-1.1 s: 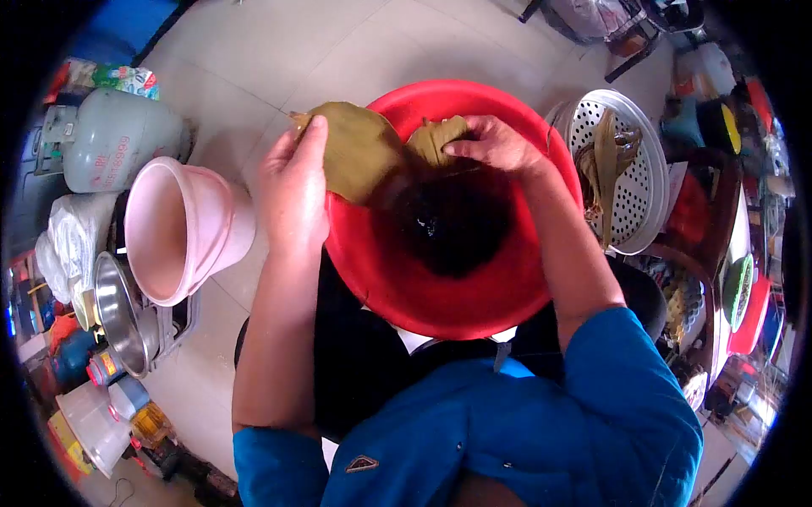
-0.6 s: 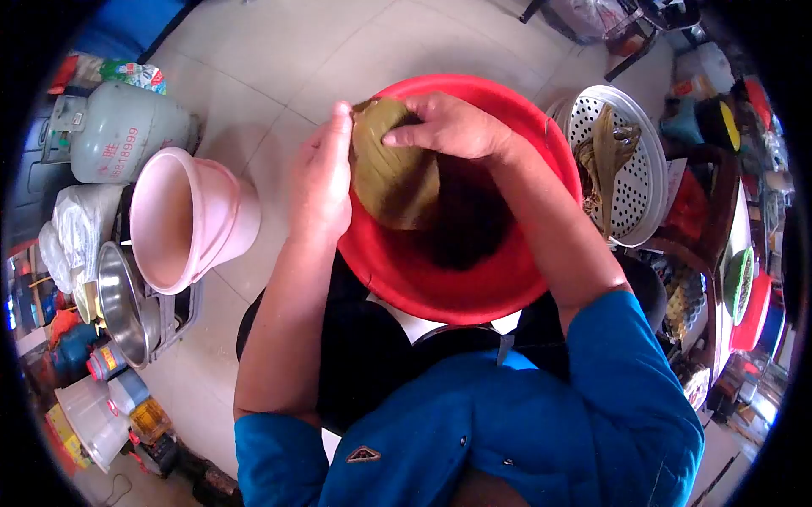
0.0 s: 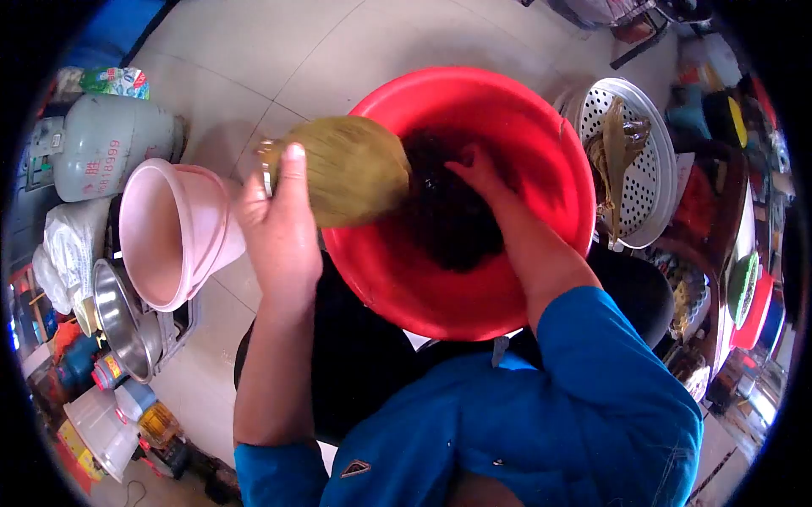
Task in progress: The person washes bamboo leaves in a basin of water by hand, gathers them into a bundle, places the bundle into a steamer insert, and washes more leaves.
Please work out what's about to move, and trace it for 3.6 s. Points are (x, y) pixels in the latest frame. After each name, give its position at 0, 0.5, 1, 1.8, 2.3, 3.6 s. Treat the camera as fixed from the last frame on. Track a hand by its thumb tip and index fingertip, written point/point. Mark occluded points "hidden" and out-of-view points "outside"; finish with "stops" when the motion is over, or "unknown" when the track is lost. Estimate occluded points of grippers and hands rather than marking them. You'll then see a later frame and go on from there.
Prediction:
bundle of bamboo leaves: (345, 170) (347, 166) (337, 166) (361, 158) (373, 192) (349, 162)
single bamboo leaf: hidden hidden hidden (455, 126) (383, 163) hidden
left hand: (292, 146)/(307, 143) (317, 145)/(334, 141) (291, 144)/(309, 142) (331, 121)/(347, 123) (359, 152)/(362, 147) (312, 127)/(319, 124)
right hand: (444, 179)/(451, 164) (415, 149)/(398, 167) (416, 207)/(424, 210) (453, 136)/(454, 129) (367, 189)/(357, 177) (446, 155)/(449, 139)

